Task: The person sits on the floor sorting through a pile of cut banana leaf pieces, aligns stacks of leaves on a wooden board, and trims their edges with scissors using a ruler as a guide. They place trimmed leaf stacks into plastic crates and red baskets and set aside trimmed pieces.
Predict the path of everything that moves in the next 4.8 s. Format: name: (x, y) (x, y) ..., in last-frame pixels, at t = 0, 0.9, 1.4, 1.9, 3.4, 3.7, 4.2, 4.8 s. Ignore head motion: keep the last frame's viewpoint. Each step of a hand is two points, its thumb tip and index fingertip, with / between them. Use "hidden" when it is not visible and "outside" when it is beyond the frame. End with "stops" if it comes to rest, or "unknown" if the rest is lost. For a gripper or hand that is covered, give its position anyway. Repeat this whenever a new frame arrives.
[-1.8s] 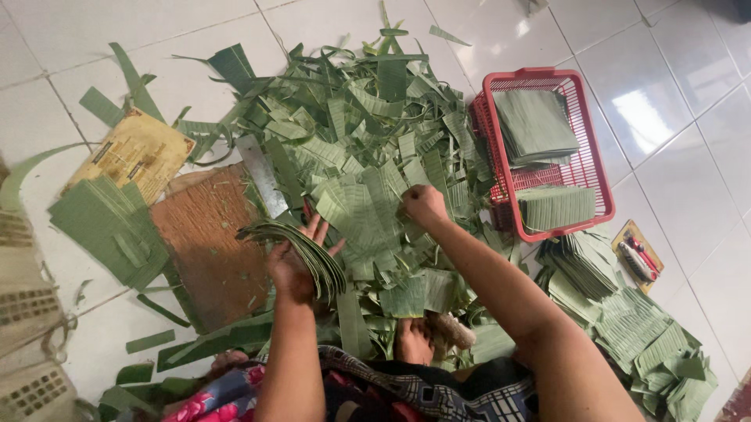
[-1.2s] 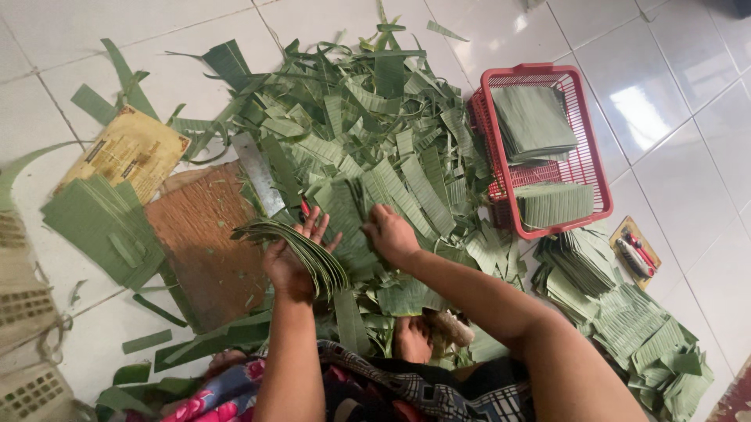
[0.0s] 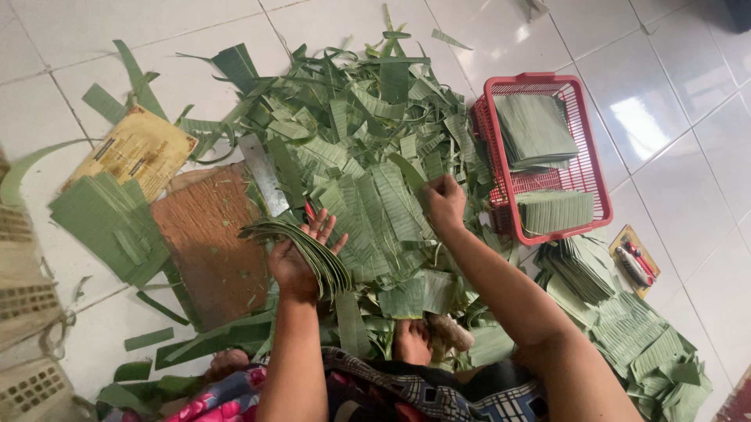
stack of banana leaf strips: (307, 246) (315, 208) (319, 175) outside hidden hidden hidden hidden
stack of banana leaf strips: (111, 225) (111, 225) (111, 225) (111, 225) (133, 219) (137, 223) (152, 236) (122, 203)
left hand: (287, 236)/(306, 228) (324, 225)/(320, 201) (332, 185)/(322, 172) outside (144, 211)/(89, 207) (137, 212)/(109, 158) (147, 226)/(128, 191) (144, 235)/(140, 220)
right hand: (426, 188)/(431, 188) (333, 239)/(349, 209) (345, 209)/(355, 178) (456, 133)/(468, 104) (345, 264)/(343, 255) (209, 347)/(208, 332) (260, 334)/(256, 330) (249, 269)/(282, 211)

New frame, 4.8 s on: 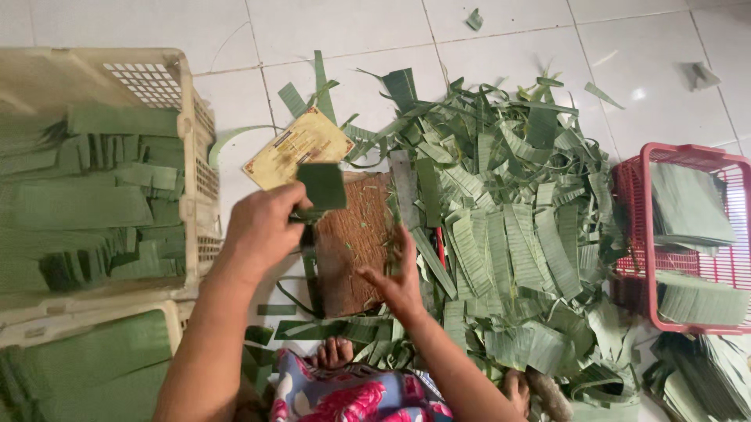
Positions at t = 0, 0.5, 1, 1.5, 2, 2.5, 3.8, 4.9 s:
stack of banana leaf strips: (317, 193) (361, 237) (355, 247) (352, 242) (357, 242) (357, 243) (352, 245) (350, 243)
metal ruler: (407, 211) (407, 211) (407, 211) (407, 211) (407, 211) (407, 211) (368, 255) (369, 255)
red-handled knife: (441, 244) (441, 244) (441, 244) (441, 244) (441, 244) (441, 244) (441, 244) (489, 241)
left hand: (297, 220)/(299, 207) (337, 252)/(332, 227) (330, 248)/(330, 238) (329, 243)/(331, 234) (334, 221)/(331, 191) (343, 248)/(340, 225) (353, 276)/(344, 224) (363, 274)/(343, 225)
right hand: (360, 272)/(402, 225) (394, 258)/(402, 227) (388, 259)/(389, 241) (386, 256)/(387, 246) (364, 264)/(379, 254) (386, 311)/(389, 302) (389, 301)/(397, 306) (472, 250)/(481, 247)

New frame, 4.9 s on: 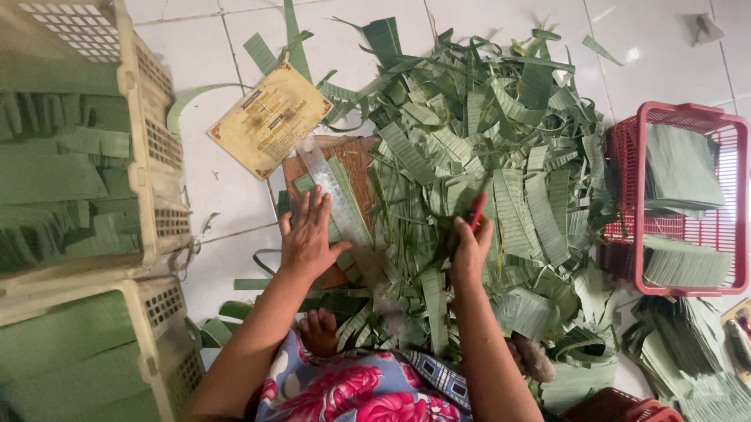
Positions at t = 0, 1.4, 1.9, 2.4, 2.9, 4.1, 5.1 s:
stack of banana leaf strips: (332, 213) (330, 207) (334, 215) (329, 199) (337, 216) (331, 233) (339, 223)
metal ruler: (349, 226) (338, 216) (347, 224) (340, 216) (348, 223) (348, 229) (385, 193)
red-handled knife: (478, 209) (353, 206) (397, 275) (348, 195) (383, 262) (422, 205) (422, 219)
left hand: (348, 245)/(325, 194) (342, 238)/(321, 188) (349, 241)/(324, 185) (323, 223)/(323, 190) (349, 243)/(324, 189) (324, 207)/(309, 176) (307, 198)/(311, 183)
right hand: (459, 218)/(469, 215) (348, 224)/(362, 219) (397, 292)/(406, 280) (345, 206)/(358, 203) (382, 276)/(392, 270) (406, 225)/(431, 204) (376, 246)/(390, 218)

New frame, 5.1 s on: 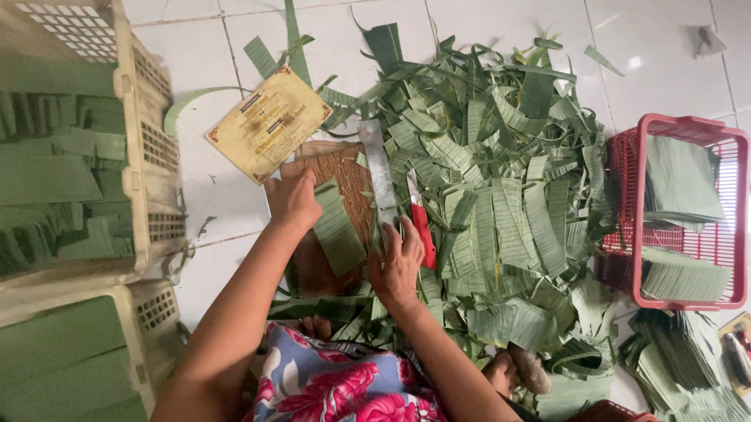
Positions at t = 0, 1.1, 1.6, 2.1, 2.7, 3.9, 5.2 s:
stack of banana leaf strips: (337, 227) (9, 332) (138, 382) hidden hidden hidden hidden
thick stack of banana leaf strips: hidden hidden hidden hidden (676, 385) (603, 354) outside
left hand: (305, 201)/(310, 187) outside (132, 400)/(111, 398) (265, 318)/(237, 303) (322, 294)/(303, 274) (429, 331)/(442, 325) (292, 223)/(309, 219)
right hand: (373, 251)/(388, 224) (396, 248)/(408, 214) (385, 264)/(391, 229) (358, 293)/(356, 265) (445, 227)/(441, 206) (616, 358)/(605, 353) (735, 359)/outside

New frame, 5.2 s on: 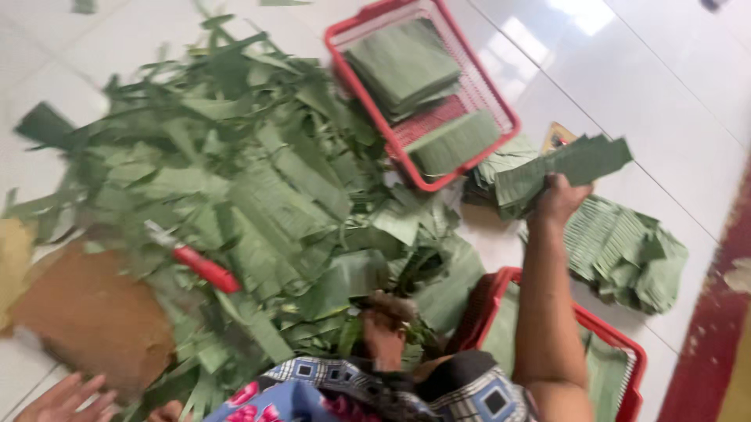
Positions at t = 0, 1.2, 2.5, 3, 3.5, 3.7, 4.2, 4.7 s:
thick stack of banana leaf strips: (561, 171) (178, 333) (169, 347) (167, 344) stops
left hand: (90, 337)/(123, 316) (145, 332)/(176, 317) (112, 352)/(155, 310) (112, 354)/(165, 314) (117, 356)/(167, 317) (120, 357)/(169, 319) (115, 360)/(165, 321) (116, 364)/(166, 322)
right hand: (551, 171)/(576, 159) (237, 243)/(236, 230) (157, 339)/(153, 290) (161, 338)/(147, 295) (157, 348)/(147, 310) (158, 352)/(144, 312) (154, 362)/(152, 326) (149, 372)/(148, 334)

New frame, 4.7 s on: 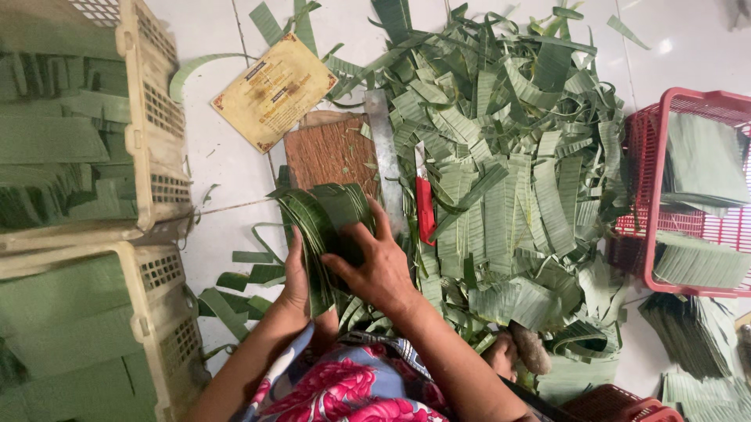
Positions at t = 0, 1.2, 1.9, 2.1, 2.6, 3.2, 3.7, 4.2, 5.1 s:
thick stack of banana leaf strips: (324, 237) (334, 237) (327, 235) (329, 230) (324, 230) (323, 226) (332, 231) (324, 203) (330, 208)
single banana leaf piece: hidden (497, 168) (473, 170) (506, 185) stops
left hand: (292, 228)/(335, 222) (289, 226)/(326, 216) (287, 225)/(325, 214) (291, 222)/(335, 221) (289, 224)/(332, 223) (289, 224)/(329, 220) (299, 223)/(328, 210) (334, 228)/(316, 200) (307, 209)/(317, 196)
right hand: (331, 259)/(345, 229) (438, 204)/(450, 190) (467, 187)/(474, 171) (367, 237)/(376, 215) (351, 248)/(340, 231) (348, 243)/(344, 232) (440, 190)/(461, 166) (343, 245)/(359, 212) (364, 234)/(358, 202)

